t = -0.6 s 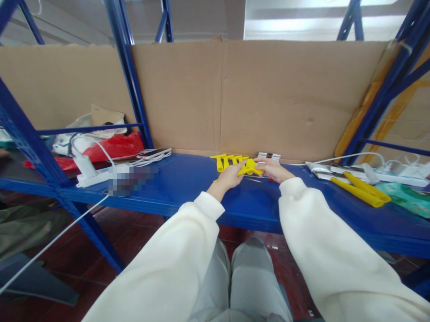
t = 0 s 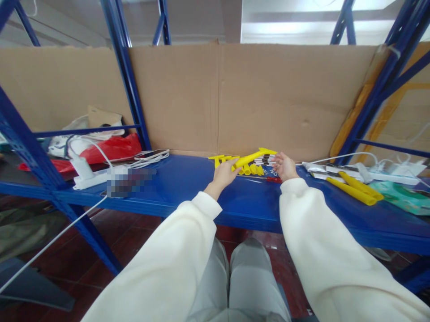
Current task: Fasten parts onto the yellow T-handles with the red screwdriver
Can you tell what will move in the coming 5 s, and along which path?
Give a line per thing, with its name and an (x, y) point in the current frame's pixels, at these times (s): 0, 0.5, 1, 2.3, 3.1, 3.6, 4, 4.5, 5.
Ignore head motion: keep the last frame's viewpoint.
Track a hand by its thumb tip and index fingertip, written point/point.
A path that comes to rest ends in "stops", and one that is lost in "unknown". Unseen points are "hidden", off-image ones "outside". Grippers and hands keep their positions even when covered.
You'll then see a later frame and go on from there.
yellow T-handle: (247, 159) (210, 163) (211, 162) (209, 161) stops
left hand: (238, 167)/(238, 159) (210, 168)/(208, 167) (212, 169)/(214, 168) (214, 168)/(218, 168) (212, 172)/(215, 169) unknown
right hand: (277, 153)/(275, 155) (268, 156)/(270, 157) (267, 158)/(268, 157) (265, 160)/(267, 160) stops

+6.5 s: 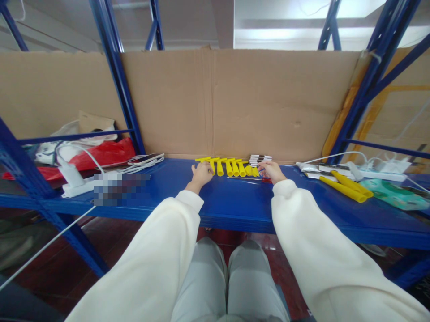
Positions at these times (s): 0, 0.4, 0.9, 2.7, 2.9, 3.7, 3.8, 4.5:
yellow T-handle: (348, 183) (348, 183) (348, 183) hidden hidden (348, 170) (350, 169) (272, 141)
black and white card sleeve: (325, 169) (325, 169) (325, 169) hidden hidden (328, 167) (331, 167) (255, 136)
left hand: (207, 173)/(214, 174) (205, 174)/(210, 173) (203, 176)/(206, 172) (204, 171)/(210, 167) (205, 171)/(210, 167) (205, 170)/(211, 166) (205, 170)/(211, 166) (228, 157)/(224, 145)

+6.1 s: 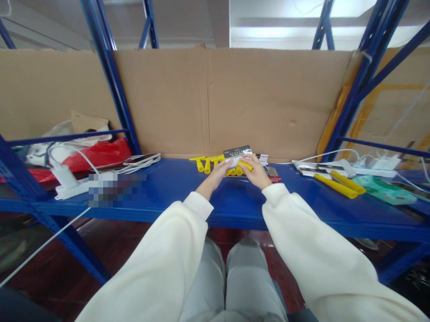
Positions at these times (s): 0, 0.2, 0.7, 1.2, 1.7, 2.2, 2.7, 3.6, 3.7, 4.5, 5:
yellow T-handle: (243, 164) (241, 165) (235, 168) (233, 170) (234, 170) (235, 169) (235, 168) (235, 170) (234, 171) (235, 168) (222, 164)
black and white card sleeve: (237, 155) (235, 155) (230, 158) (230, 159) (230, 159) (231, 160) (232, 160) (231, 163) (231, 164) (232, 158) (240, 169)
left hand: (236, 158)/(236, 159) (235, 156)/(236, 159) (225, 156)/(224, 155) (225, 158)/(224, 158) (222, 152)/(223, 158) (221, 151)/(224, 156) (221, 150)/(224, 155) (217, 153)/(219, 158) (217, 155)/(217, 158) (224, 161)/(220, 156) (226, 161)/(218, 157)
right hand: (240, 164)/(235, 161) (237, 167)/(231, 162) (243, 160)/(240, 157) (239, 163)/(242, 168) (240, 162)/(244, 168) (240, 159)/(244, 166) (241, 158)/(245, 166) (239, 162)/(243, 167) (239, 163)/(243, 167) (241, 161)/(245, 164) (245, 157)/(249, 162)

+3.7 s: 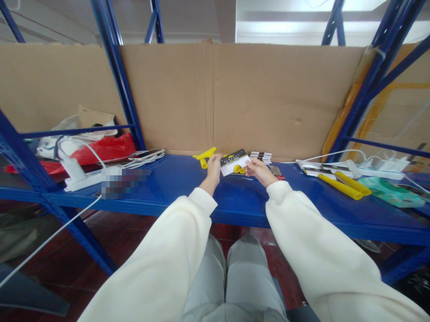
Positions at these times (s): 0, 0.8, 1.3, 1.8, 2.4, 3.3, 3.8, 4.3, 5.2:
yellow T-handle: (237, 168) (239, 166) (225, 161) (221, 163) (226, 165) (226, 171) (219, 175) (218, 178) (218, 179)
black and white card sleeve: (234, 161) (236, 156) (243, 167) (260, 153) (262, 147) (262, 151) stops
red screwdriver: (277, 178) (277, 178) (277, 178) (277, 178) (277, 178) (277, 178) (264, 177) (264, 176) (263, 172)
left hand: (221, 152)/(221, 155) (228, 158)/(223, 154) (230, 158)/(221, 154) (223, 158)/(216, 153) (229, 159)/(221, 154) (230, 163)/(225, 154) (227, 169)/(225, 165) (226, 173)/(225, 170) (226, 175)/(226, 171)
right hand: (243, 161)/(246, 165) (245, 159)/(248, 162) (249, 155)/(253, 160) (269, 148)/(275, 153) (270, 148)/(273, 145) (266, 160)/(266, 161) (265, 179)/(265, 178) (263, 178)/(263, 178) (264, 174)/(263, 175)

